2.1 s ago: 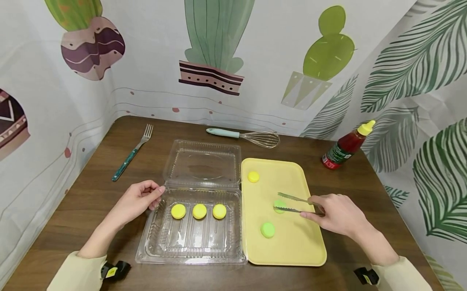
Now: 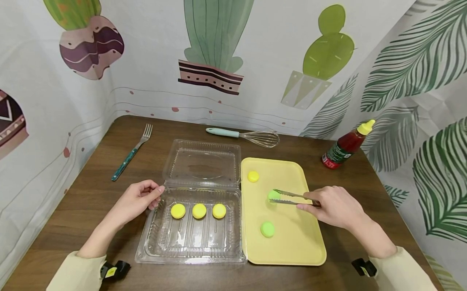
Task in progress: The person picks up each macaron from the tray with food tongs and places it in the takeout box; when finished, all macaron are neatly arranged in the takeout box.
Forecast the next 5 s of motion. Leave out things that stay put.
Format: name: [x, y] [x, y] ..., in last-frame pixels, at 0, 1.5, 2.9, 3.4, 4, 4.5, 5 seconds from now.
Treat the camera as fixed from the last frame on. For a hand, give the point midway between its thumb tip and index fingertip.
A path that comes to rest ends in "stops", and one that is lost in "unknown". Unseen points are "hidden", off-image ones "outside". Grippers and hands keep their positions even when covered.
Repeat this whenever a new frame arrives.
metal food tongs: [298, 200] [236, 196] [198, 225] [198, 225] [198, 225] [203, 217] [227, 196]
green macaron: [274, 196] [210, 199] [174, 234] stops
right hand: [305, 207] [246, 202] [208, 228] [207, 228] [206, 228] [209, 219] [229, 198]

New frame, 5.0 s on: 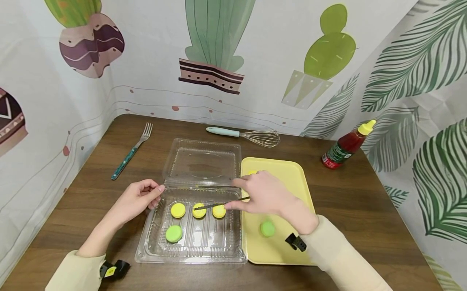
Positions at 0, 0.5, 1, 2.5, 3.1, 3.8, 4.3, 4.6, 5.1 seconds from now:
metal food tongs: [228, 196] [261, 171] [275, 168] [276, 176] [278, 174] [276, 171] [259, 179] [244, 188] [229, 207]
yellow macaron: [252, 173] [252, 173] [252, 173] [254, 176] [255, 172] [251, 168] [231, 180] [217, 192] [202, 213]
right hand: [230, 198] [262, 175] [275, 172] [279, 183] [280, 181] [281, 178] [262, 184] [249, 194] [232, 210]

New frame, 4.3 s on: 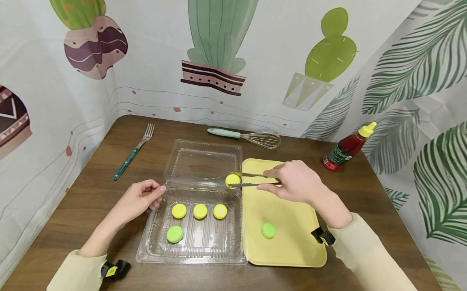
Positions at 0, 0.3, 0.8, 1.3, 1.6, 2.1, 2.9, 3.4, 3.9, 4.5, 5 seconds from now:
metal food tongs: [260, 180] [246, 189] [230, 208] [221, 222] [220, 225] [219, 226] [220, 226] [228, 220] [249, 212] [282, 218] [293, 229]
yellow macaron: [233, 181] [219, 193] [204, 213] [197, 230] [197, 234] stops
right hand: [263, 185] [250, 195] [233, 210] [230, 227] [229, 229] [229, 229] [229, 231] [231, 222] [253, 215] [284, 224] [299, 238]

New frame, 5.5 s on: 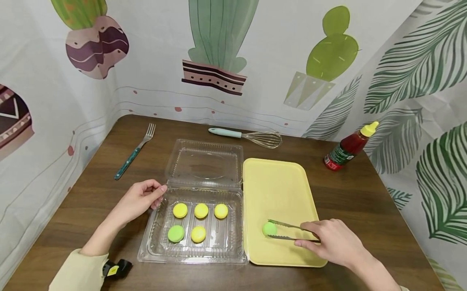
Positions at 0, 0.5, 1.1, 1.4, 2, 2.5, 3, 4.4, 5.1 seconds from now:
metal food tongs: [296, 233] [296, 233] [296, 232] [298, 225] [287, 212] [264, 213] [249, 221] [241, 227] [241, 227]
green macaron: [269, 230] [270, 230] [270, 228] [270, 222] [256, 211] [234, 215] [221, 227] [218, 234] [220, 234]
right hand: [303, 243] [303, 242] [303, 240] [303, 233] [293, 220] [272, 221] [259, 227] [252, 233] [250, 233]

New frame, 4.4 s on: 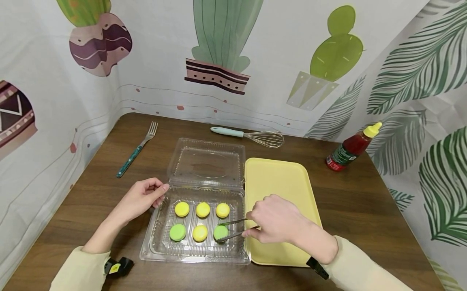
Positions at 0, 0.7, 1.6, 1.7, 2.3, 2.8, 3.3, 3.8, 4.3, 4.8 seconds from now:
metal food tongs: [243, 227] [243, 226] [245, 226] [245, 226] [257, 212] [278, 199] [298, 188] [319, 181] [327, 185] [333, 189]
right hand: [254, 233] [252, 233] [252, 232] [252, 231] [261, 217] [281, 205] [301, 196] [320, 189] [329, 188] [334, 191]

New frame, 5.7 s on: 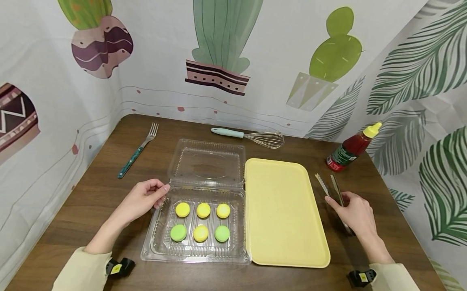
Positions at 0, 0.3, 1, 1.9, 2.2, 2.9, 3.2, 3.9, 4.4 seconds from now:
right hand: [335, 198] [336, 200] [333, 202] [335, 196] [329, 191] [295, 173] [279, 164] [251, 153] [245, 153]

